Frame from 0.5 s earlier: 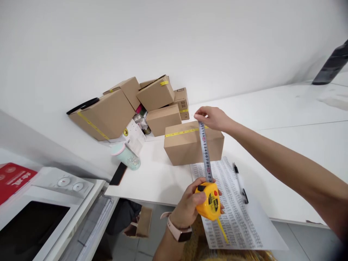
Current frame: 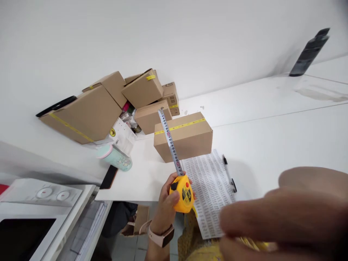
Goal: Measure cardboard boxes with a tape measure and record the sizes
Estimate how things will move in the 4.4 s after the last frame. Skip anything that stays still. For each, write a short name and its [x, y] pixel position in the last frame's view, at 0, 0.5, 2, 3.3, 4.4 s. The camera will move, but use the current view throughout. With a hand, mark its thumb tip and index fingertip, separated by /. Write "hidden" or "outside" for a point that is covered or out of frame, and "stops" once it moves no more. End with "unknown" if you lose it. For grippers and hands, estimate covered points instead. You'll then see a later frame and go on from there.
yellow tape measure: [175, 181] [159, 170] [147, 166] [140, 150] [140, 150]

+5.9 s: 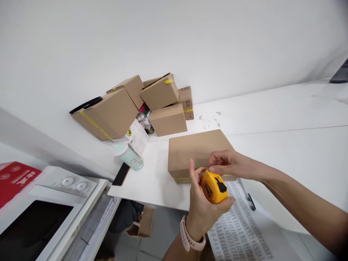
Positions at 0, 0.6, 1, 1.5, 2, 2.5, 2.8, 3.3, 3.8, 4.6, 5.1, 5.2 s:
yellow tape measure: [214, 186] [215, 188] [210, 177] [209, 174] [209, 175] [220, 205] [219, 206] [202, 198] [171, 187] [214, 195] [218, 193] [221, 196]
left hand: [235, 200]/[190, 160] [216, 180]/[214, 173] [207, 164]/[211, 168] [204, 158]/[210, 166] [204, 159]/[210, 166] [220, 194]/[221, 187] [222, 195]/[221, 185] [195, 189]/[197, 181] [165, 181]/[169, 173] [209, 178]/[220, 183] [213, 176]/[222, 180] [214, 179]/[222, 181]
right hand: [209, 171]/[213, 171] [198, 127]/[203, 135] [193, 126]/[197, 133] [195, 130]/[200, 133] [193, 132]/[201, 134] [193, 134]/[202, 135] [192, 133]/[201, 135] [202, 117]/[205, 124] [244, 157]/[233, 150] [208, 122]/[202, 123] [199, 128]/[199, 131] [199, 129]/[199, 131]

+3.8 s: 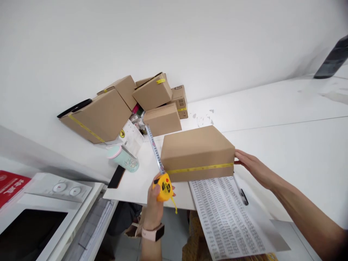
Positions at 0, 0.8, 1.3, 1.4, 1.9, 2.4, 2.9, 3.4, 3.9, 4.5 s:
yellow tape measure: [164, 187] [203, 192] [209, 189] [212, 192] [212, 194] [213, 194] [207, 204] [216, 204] [203, 185] [199, 182]
black and clear pen: [241, 188] [241, 188] [241, 188] [241, 188] [241, 188] [241, 188] [241, 188] [241, 188] [247, 178] [267, 181]
left hand: [158, 181]/[162, 173] [197, 176]/[210, 181] [201, 174]/[212, 178] [202, 177]/[212, 178] [203, 179]/[212, 179] [203, 180]/[212, 180] [219, 213]/[213, 186] [228, 219]/[208, 178] [207, 192]/[211, 178] [232, 204]/[231, 184]
right hand: [234, 153]/[223, 148] [198, 121]/[193, 122] [191, 127]/[191, 129] [191, 128]/[191, 130] [191, 127]/[192, 130] [191, 128]/[192, 130] [207, 108]/[207, 107] [234, 185]/[231, 187] [246, 174]/[238, 171] [252, 170]/[240, 169]

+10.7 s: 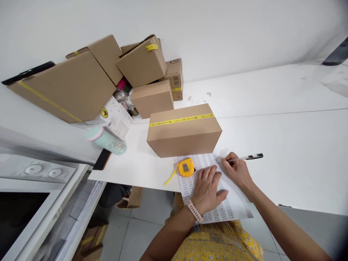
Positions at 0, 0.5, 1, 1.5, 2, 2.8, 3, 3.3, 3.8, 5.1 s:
yellow tape measure: [185, 167] [185, 167] [187, 167] [196, 179] [166, 166] [148, 141] [145, 135] [146, 133] [142, 130] [141, 130]
cardboard box with yellow tape stripe: [184, 130] [184, 130] [184, 130] [184, 130] [184, 130] [190, 135] [189, 135] [188, 138] [189, 139] [186, 141]
black and clear pen: [243, 158] [242, 168] [226, 177] stops
left hand: [229, 193]/[222, 174] [227, 194]/[223, 178] [189, 176]/[187, 162] [203, 202]/[194, 166] [167, 180]/[159, 151] [142, 137]/[148, 137] [142, 130]/[147, 131] [143, 128]/[148, 128] [138, 124]/[143, 126] [138, 126]/[143, 127]
right hand: [221, 159]/[226, 164] [226, 157]/[223, 155] [233, 163]/[221, 154] [213, 166]/[206, 174] [233, 146]/[235, 151] [219, 120]/[226, 131] [219, 115]/[222, 123] [212, 119]/[219, 126] [212, 121]/[213, 119] [212, 120]/[213, 120]

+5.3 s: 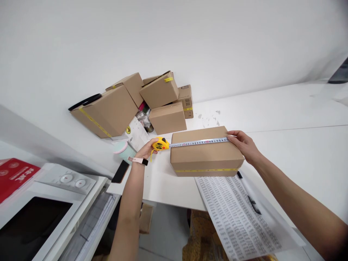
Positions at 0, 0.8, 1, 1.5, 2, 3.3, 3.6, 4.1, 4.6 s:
yellow tape measure: [160, 144] [177, 178] [210, 209] [220, 190] [225, 196] [173, 191] [166, 173] [204, 180] [216, 173]
cardboard box with yellow tape stripe: [206, 152] [206, 152] [206, 152] [206, 152] [206, 152] [206, 152] [207, 151] [204, 141] [204, 142]
left hand: [159, 140]/[162, 141] [177, 182]/[182, 168] [208, 206]/[217, 189] [218, 181]/[224, 180] [226, 187]/[227, 184] [175, 190]/[171, 177] [165, 171]/[167, 161] [201, 170]/[210, 168] [218, 162]/[224, 166]
right hand: [227, 135]/[227, 134] [234, 118]/[237, 120] [211, 122]/[213, 122] [200, 128]/[203, 129] [200, 129]/[204, 131] [248, 138]/[237, 143] [235, 147]/[230, 137] [220, 122]/[221, 115] [202, 117]/[200, 118]

